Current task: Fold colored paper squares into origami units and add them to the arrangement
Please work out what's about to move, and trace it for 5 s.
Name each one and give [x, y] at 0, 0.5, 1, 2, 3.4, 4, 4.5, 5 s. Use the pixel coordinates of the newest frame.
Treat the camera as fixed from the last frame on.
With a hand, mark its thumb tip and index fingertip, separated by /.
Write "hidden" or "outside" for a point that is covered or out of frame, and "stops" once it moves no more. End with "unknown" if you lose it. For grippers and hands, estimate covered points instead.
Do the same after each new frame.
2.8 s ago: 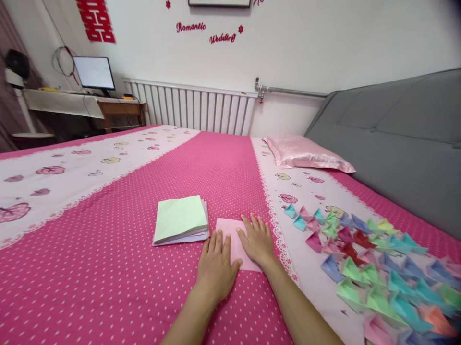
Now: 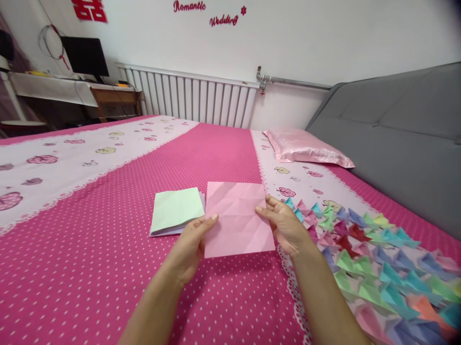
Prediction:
pink origami paper: [237, 218] [228, 218] [232, 218] [232, 220] [230, 223] [232, 224] [234, 225] [232, 231]
left hand: [222, 217]/[228, 217] [226, 224]/[225, 215] [221, 217]/[222, 215] [221, 225]/[217, 207] [226, 225]/[230, 223] [215, 214]/[217, 210] [225, 222]/[230, 220] [226, 225]/[229, 214]
right hand: [257, 208]/[255, 196] [251, 214]/[253, 187] [250, 221]/[247, 203] [250, 221]/[245, 207] [234, 222]/[231, 222] [260, 203]/[257, 206] [260, 201]/[259, 203] [251, 222]/[244, 201]

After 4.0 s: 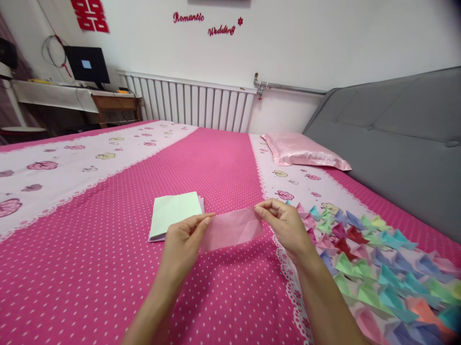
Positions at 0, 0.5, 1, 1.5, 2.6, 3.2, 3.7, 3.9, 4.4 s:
pink origami paper: [230, 228] [232, 229] [230, 235] [238, 249] [230, 227] [233, 237] [239, 251] [237, 242] [224, 225]
left hand: [214, 218]/[216, 214] [224, 226]/[229, 225] [225, 229]/[228, 218] [238, 241]/[233, 222] [240, 237]/[242, 225] [231, 226]/[232, 245] [237, 236]/[222, 261] [233, 229]/[228, 251] [214, 215]/[224, 219]
right hand: [258, 207]/[255, 210] [258, 205]/[257, 207] [249, 226]/[242, 205] [238, 243]/[232, 213] [237, 223]/[241, 199] [241, 220]/[237, 225] [237, 224]/[235, 231] [242, 217]/[237, 222] [242, 219]/[239, 215]

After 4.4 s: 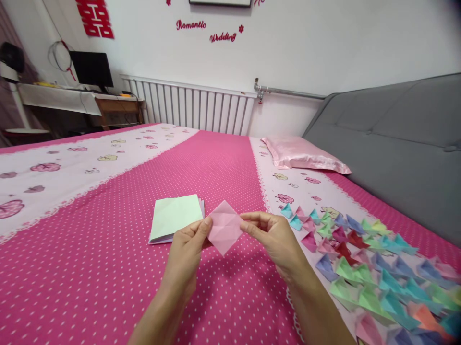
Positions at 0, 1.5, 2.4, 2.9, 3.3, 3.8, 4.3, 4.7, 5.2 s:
pink origami paper: [224, 228] [215, 222] [210, 213] [215, 215] [213, 216] [210, 211] [230, 239] [233, 257] [226, 262]
left hand: [214, 218]/[224, 222] [206, 216]/[210, 203] [211, 219]/[213, 203] [233, 230]/[235, 219] [231, 227]/[233, 223] [224, 222]/[218, 211] [235, 240]/[235, 235] [237, 254]/[232, 254] [232, 252]/[227, 251]
right hand: [242, 222]/[239, 218] [239, 231]/[226, 236] [235, 231]/[230, 225] [237, 223]/[245, 225] [236, 225]/[241, 216] [239, 224]/[241, 215] [237, 234]/[231, 217] [232, 246]/[224, 226] [233, 247]/[224, 231]

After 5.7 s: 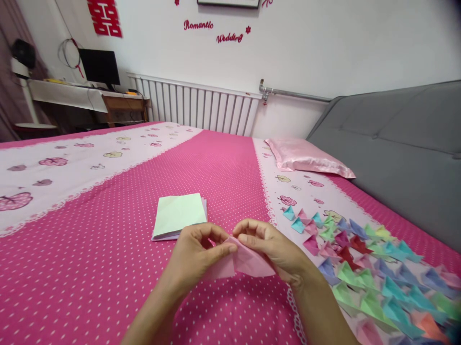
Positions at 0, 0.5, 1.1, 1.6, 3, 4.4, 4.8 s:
pink origami paper: [237, 259] [232, 254] [241, 265] hidden [255, 324] outside outside
right hand: [241, 236]/[237, 233] [241, 229]/[232, 240] [259, 245]/[255, 245] unknown

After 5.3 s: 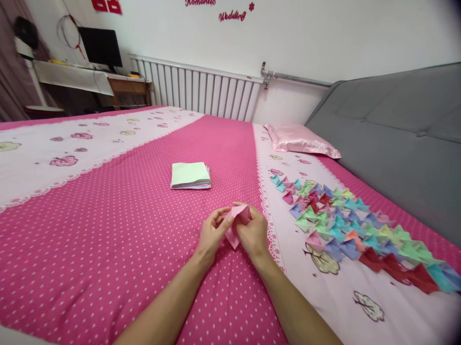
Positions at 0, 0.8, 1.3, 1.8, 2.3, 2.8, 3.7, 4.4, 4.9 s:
pink origami paper: [236, 224] [223, 219] [224, 221] [231, 228] [238, 223] [252, 216] [229, 224] stops
left hand: [233, 217]/[232, 210] [218, 218]/[221, 200] [224, 214]/[227, 203] [234, 223]/[235, 210] [245, 237]/[245, 235] [245, 239]/[245, 237] [227, 217]/[233, 217] [220, 215]/[227, 212] [220, 214]/[227, 212]
right hand: [237, 215]/[233, 204] [241, 228]/[222, 209] [242, 222]/[227, 218] [234, 212]/[234, 214] [243, 206]/[242, 209] [256, 200]/[256, 203] [237, 217]/[238, 212] [240, 227]/[235, 213] [240, 224]/[234, 215]

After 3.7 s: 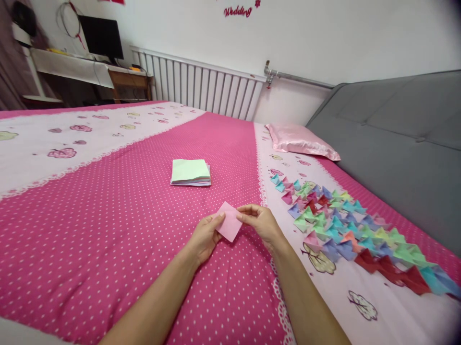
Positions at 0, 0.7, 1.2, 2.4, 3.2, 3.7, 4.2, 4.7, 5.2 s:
pink origami paper: [229, 221] [227, 220] [226, 220] [231, 223] [230, 222] [230, 221] [238, 235] [225, 234] [231, 207]
left hand: [227, 214]/[232, 215] [220, 212]/[227, 210] [220, 212]/[227, 210] [223, 215]/[233, 214] [230, 217]/[235, 216] [229, 216]/[234, 215] [236, 223]/[244, 229] [225, 213]/[232, 212] [231, 220]/[233, 215]
right hand: [237, 215]/[238, 210] [240, 225]/[235, 211] [240, 222]/[234, 213] [232, 219]/[231, 218] [235, 214]/[234, 207] [241, 208]/[235, 202] [238, 217]/[235, 206] [236, 226]/[231, 215] [240, 213]/[240, 211]

